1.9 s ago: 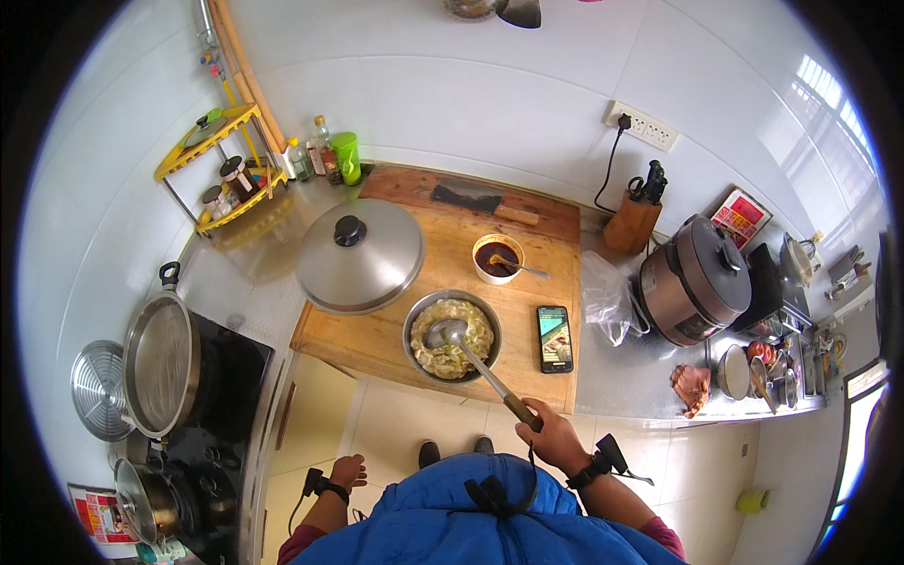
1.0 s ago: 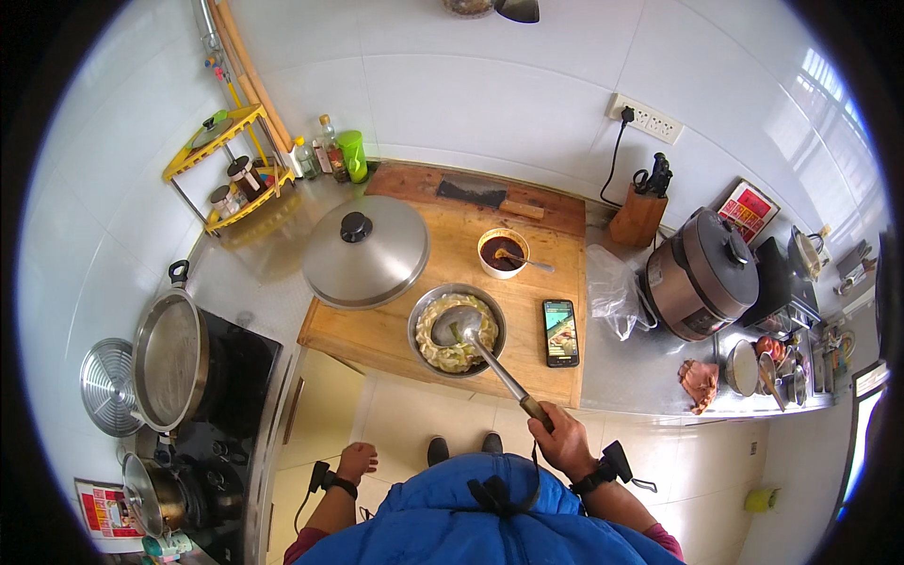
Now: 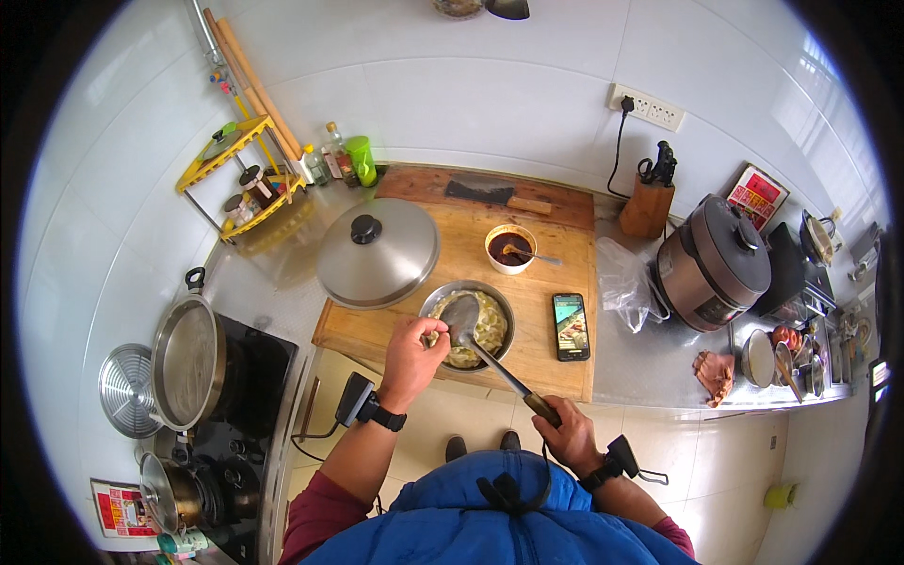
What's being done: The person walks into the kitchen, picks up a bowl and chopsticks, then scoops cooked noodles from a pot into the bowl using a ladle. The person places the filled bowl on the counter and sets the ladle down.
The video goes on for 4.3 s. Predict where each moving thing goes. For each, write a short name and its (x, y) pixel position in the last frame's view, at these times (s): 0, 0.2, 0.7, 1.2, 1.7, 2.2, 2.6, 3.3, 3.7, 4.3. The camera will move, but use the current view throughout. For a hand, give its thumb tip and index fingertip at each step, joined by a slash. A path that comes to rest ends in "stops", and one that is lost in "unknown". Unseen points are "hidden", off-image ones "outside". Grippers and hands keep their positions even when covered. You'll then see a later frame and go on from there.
steel ladle with wooden handle: (497, 367) (496, 368) (499, 366) (510, 360) (514, 356) (523, 349) (524, 351) (535, 360) (526, 359) (535, 379)
left hand: (447, 337)/(442, 330) (448, 346)/(446, 337) (449, 365)/(445, 358) (441, 359)/(437, 353) (416, 377)/(409, 372) (406, 394)/(399, 391) (405, 401)/(400, 399) (404, 405)/(399, 403) stops
right hand: (536, 421)/(544, 401) (536, 421)/(543, 402) (530, 420)/(537, 404) (534, 415)/(529, 422) (539, 412)/(533, 420) (546, 413)/(539, 410) (542, 417)/(537, 415) (555, 411)/(543, 420) (548, 408)/(547, 425) (571, 423)/(570, 437)

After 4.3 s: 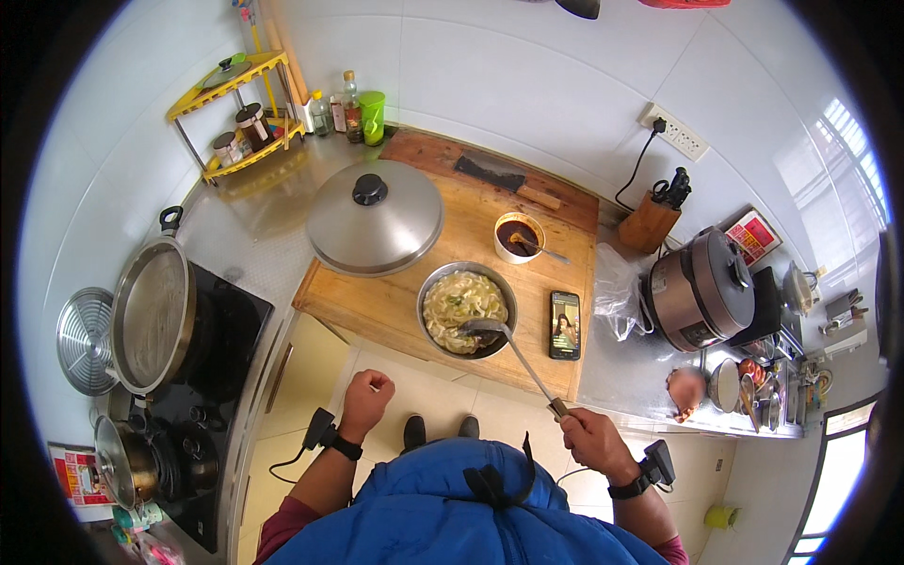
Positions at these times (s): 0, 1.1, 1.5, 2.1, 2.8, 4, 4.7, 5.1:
steel ladle with wooden handle: (530, 371) (514, 349) (526, 346) (398, 348) (188, 337) (262, 462) stops
large steel wok with black handles: (153, 315) (153, 315) (153, 315) (153, 315) (153, 315) (164, 320) (203, 411) (334, 495)
left hand: (390, 385)/(385, 383) (390, 381)/(386, 382) (377, 393)/(373, 395) (172, 405)/(183, 405) (156, 367)/(148, 358) (148, 439)/(149, 428) (147, 439)/(153, 432) (168, 444)/(180, 429)
right hand: (567, 420)/(563, 433) (542, 404)/(534, 408) (560, 389)/(535, 405) (426, 407)/(402, 430) (208, 359)/(212, 335) (210, 198)/(207, 203) (380, 264)/(355, 264) (550, 453)/(543, 436)

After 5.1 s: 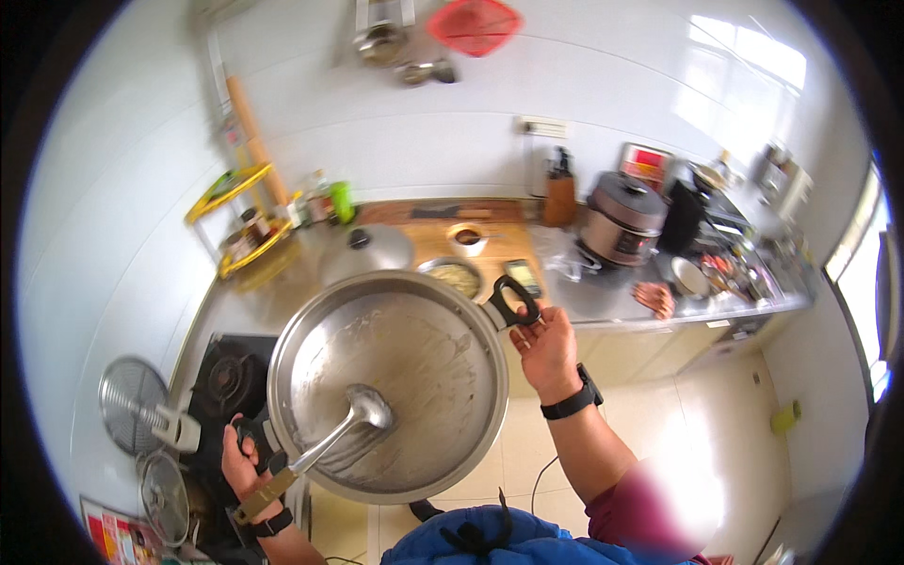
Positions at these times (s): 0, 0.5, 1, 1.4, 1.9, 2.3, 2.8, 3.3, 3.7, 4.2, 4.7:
large steel wok with black handles: (388, 386) (656, 413) (766, 393) (797, 408) (821, 379) (827, 352) (834, 324) (824, 302) (818, 289) (802, 279) (780, 276)
left hand: (224, 426)/(237, 416) (479, 364)/(490, 369) (705, 315)/(707, 321) (765, 337)/(765, 341) (793, 322)/(793, 326) (800, 306)/(799, 309) (804, 290)/(803, 293) (797, 277)/(796, 279) (793, 271)/(792, 271) (786, 288)/(783, 288) (769, 302)/(764, 301)
right hand: (545, 311)/(534, 304) (738, 414)/(734, 404) (804, 466)/(802, 459) (814, 485)/(812, 483) (839, 440)/(837, 438) (849, 404)/(847, 402) (852, 356)/(851, 353) (844, 327)/(842, 325) (837, 309)/(835, 308) (808, 274)/(806, 273) (779, 257)/(778, 259)

